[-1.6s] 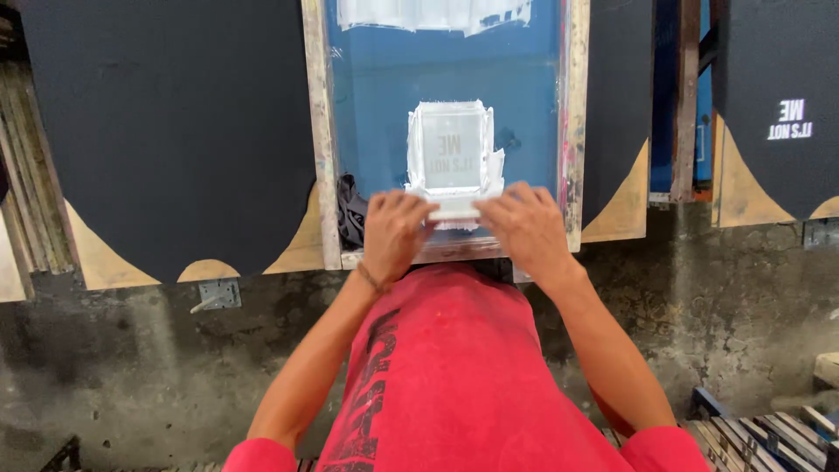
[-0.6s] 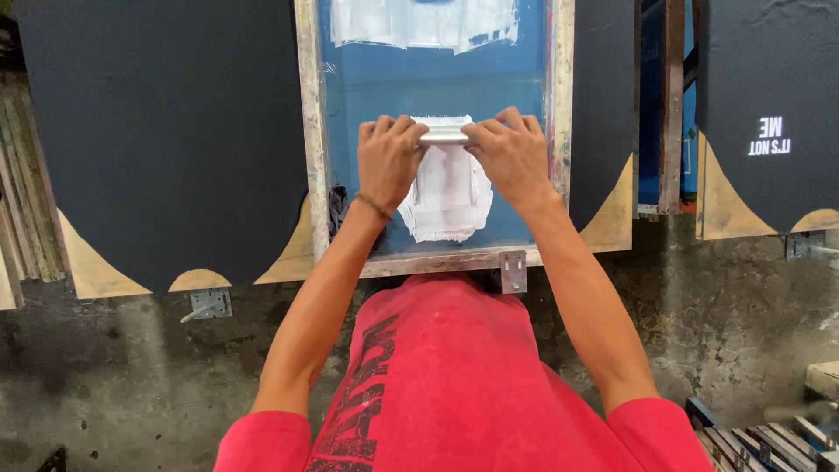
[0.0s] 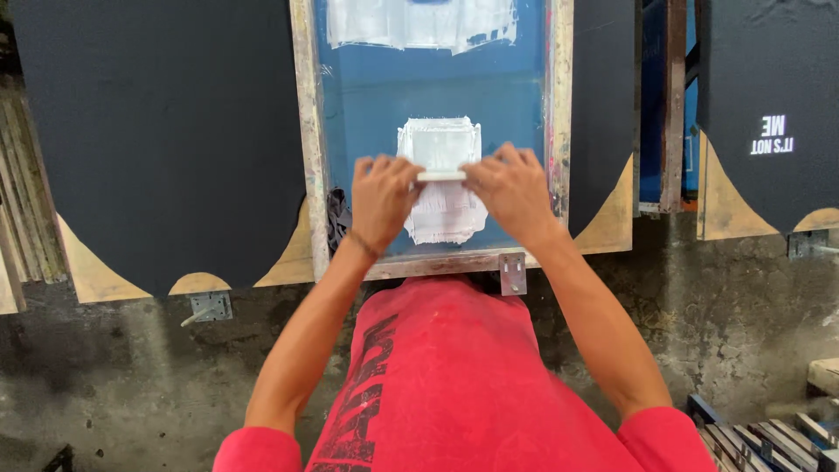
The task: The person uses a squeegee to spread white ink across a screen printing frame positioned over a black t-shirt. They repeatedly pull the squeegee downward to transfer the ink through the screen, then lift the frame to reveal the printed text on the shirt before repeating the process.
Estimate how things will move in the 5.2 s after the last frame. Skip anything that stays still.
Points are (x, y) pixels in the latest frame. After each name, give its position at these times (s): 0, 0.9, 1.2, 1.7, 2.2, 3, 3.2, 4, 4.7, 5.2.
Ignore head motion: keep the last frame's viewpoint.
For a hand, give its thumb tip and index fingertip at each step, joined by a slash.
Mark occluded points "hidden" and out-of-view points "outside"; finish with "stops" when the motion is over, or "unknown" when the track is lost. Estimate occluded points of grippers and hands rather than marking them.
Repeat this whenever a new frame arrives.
metal-handled squeegee: (442, 174) (441, 142) (439, 151) (443, 216) (447, 253) (450, 259) stops
left hand: (425, 183)/(422, 173) (425, 154)/(420, 144) (424, 161)/(420, 149) (427, 232)/(425, 215) (429, 278)/(430, 261) (329, 198)/(305, 176) (329, 197)/(304, 174) (328, 198)/(307, 176) stops
right hand: (466, 182)/(469, 175) (461, 153)/(466, 144) (461, 163)/(461, 147) (466, 234)/(464, 219) (472, 276)/(469, 261) (543, 204)/(569, 171) stops

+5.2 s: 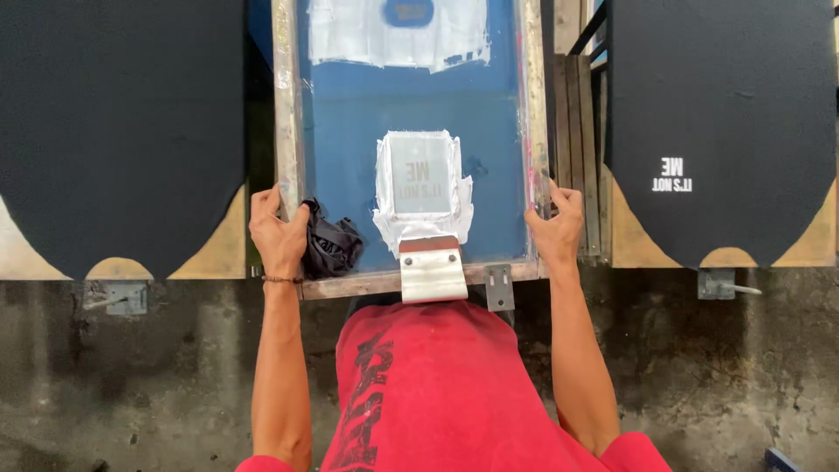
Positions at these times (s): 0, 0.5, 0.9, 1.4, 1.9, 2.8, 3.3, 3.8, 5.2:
metal-handled squeegee: (431, 270) (431, 269) (428, 270) (426, 273) (427, 273) (421, 250) (422, 233) (428, 260) (424, 152)
wooden printing frame with blue screen: (413, 140) (412, 139) (412, 160) (408, 173) (409, 171) (412, 158) stops
left hand: (301, 207)/(280, 181) (300, 206)/(281, 182) (302, 206)/(280, 181) (302, 209)/(276, 188) (301, 209)/(279, 188) (404, 267)/(403, 247) (407, 251)/(403, 236) (406, 283)/(408, 264) (406, 161)/(401, 146)
right hand: (533, 212)/(552, 179) (531, 213)/(550, 180) (532, 214)/(550, 178) (530, 216)/(548, 179) (529, 217)/(547, 179) (453, 263)/(453, 247) (452, 238)/(453, 227) (460, 274)/(455, 258) (448, 162)/(450, 149)

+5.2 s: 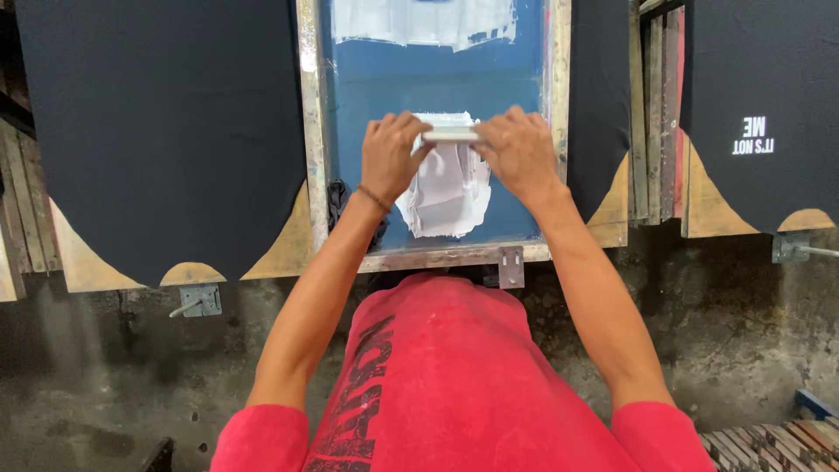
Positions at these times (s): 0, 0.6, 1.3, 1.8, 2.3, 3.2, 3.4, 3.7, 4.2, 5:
metal-handled squeegee: (450, 134) (441, 142) (444, 168) (441, 169) (444, 208) (449, 251) stops
left hand: (433, 145)/(429, 131) (425, 152)/(420, 142) (427, 178)/(423, 167) (422, 185)/(421, 170) (424, 224)/(422, 207) (331, 198)/(298, 176) (333, 198)/(310, 178) stops
right hand: (474, 147)/(477, 134) (463, 154)/(469, 142) (467, 177)/(473, 166) (466, 184)/(467, 170) (468, 222)/(468, 207) (538, 199)/(571, 170) stops

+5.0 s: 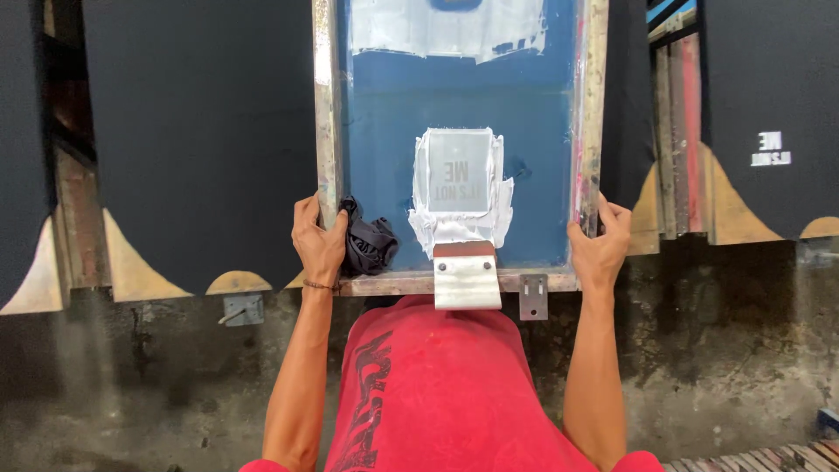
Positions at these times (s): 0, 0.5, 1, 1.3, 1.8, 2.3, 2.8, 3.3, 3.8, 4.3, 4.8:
metal-handled squeegee: (465, 277) (467, 278) (464, 275) (477, 275) (464, 271) (463, 268) (458, 277) (446, 274) (450, 275) (468, 279) (464, 252)
wooden printing frame with blue screen: (459, 143) (461, 143) (463, 139) (473, 155) (461, 155) (448, 148) (442, 163) (441, 180) (445, 181) (480, 186) (480, 186)
left hand: (342, 213)/(323, 191) (341, 213)/(323, 190) (343, 210)/(324, 186) (339, 210)/(329, 185) (342, 208)/(324, 181) (338, 212)/(318, 188) (338, 217)/(320, 194) (324, 210)/(303, 186) (329, 212)/(308, 187) (454, 320)/(448, 280) (446, 262)/(450, 245)
right hand: (570, 226)/(597, 194) (572, 225)/(595, 192) (572, 225)/(595, 194) (580, 223)/(599, 188) (569, 224)/(595, 189) (566, 219)/(588, 181) (567, 224)/(587, 185) (557, 230)/(581, 189) (560, 228)/(584, 192) (486, 315)/(486, 288) (489, 268)/(493, 256)

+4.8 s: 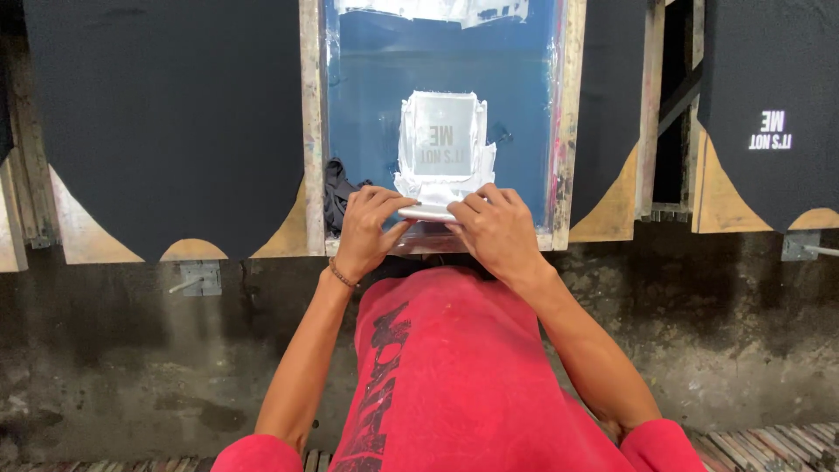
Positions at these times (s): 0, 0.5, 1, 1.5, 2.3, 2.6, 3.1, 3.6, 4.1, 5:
metal-handled squeegee: (427, 211) (434, 205) (446, 130) (443, 200) (436, 207) (438, 129) (437, 213) (437, 123) (437, 209) (441, 243)
left hand: (410, 222)/(413, 203) (414, 233)/(413, 217) (426, 142)/(427, 128) (428, 214)/(424, 200) (419, 219)/(416, 205) (420, 138)/(418, 126) (419, 226)/(417, 211) (422, 135)/(417, 122) (417, 224)/(415, 209) (354, 203)/(344, 188)
right hand: (452, 226)/(456, 214) (455, 215)/(458, 204) (468, 141)/(473, 130) (463, 214)/(465, 201) (457, 220)/(457, 207) (457, 142)/(460, 128) (456, 227)/(458, 213) (459, 138)/(460, 125) (454, 225)/(455, 210) (473, 241)/(481, 228)

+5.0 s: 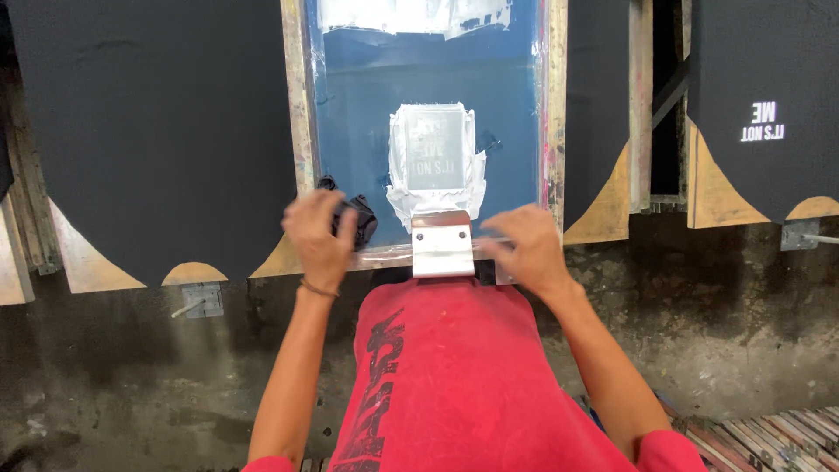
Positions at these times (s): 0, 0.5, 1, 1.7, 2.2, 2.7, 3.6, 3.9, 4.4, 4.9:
metal-handled squeegee: (442, 245) (440, 240) (440, 240) (433, 243) (435, 240) (433, 240) (435, 240) (438, 242) (430, 236) (426, 238)
wooden printing frame with blue screen: (427, 128) (424, 118) (421, 116) (420, 121) (427, 115) (424, 115) (435, 107) (439, 121) (420, 125) (409, 136)
left hand: (353, 210)/(342, 196) (321, 184)/(297, 162) (319, 185)/(297, 160) (299, 180)/(274, 154) (295, 177)/(269, 151) (296, 181)/(273, 155) (299, 175)/(274, 158) (268, 175)/(262, 161) (282, 233)/(300, 223) (288, 227)/(300, 216)
right hand: (474, 242)/(482, 228) (536, 187)/(559, 160) (537, 185)/(558, 159) (535, 183)/(559, 151) (539, 181)/(561, 146) (540, 181)/(562, 148) (536, 180)/(565, 143) (541, 174)/(574, 134) (537, 171)/(563, 136) (528, 173)/(553, 140)

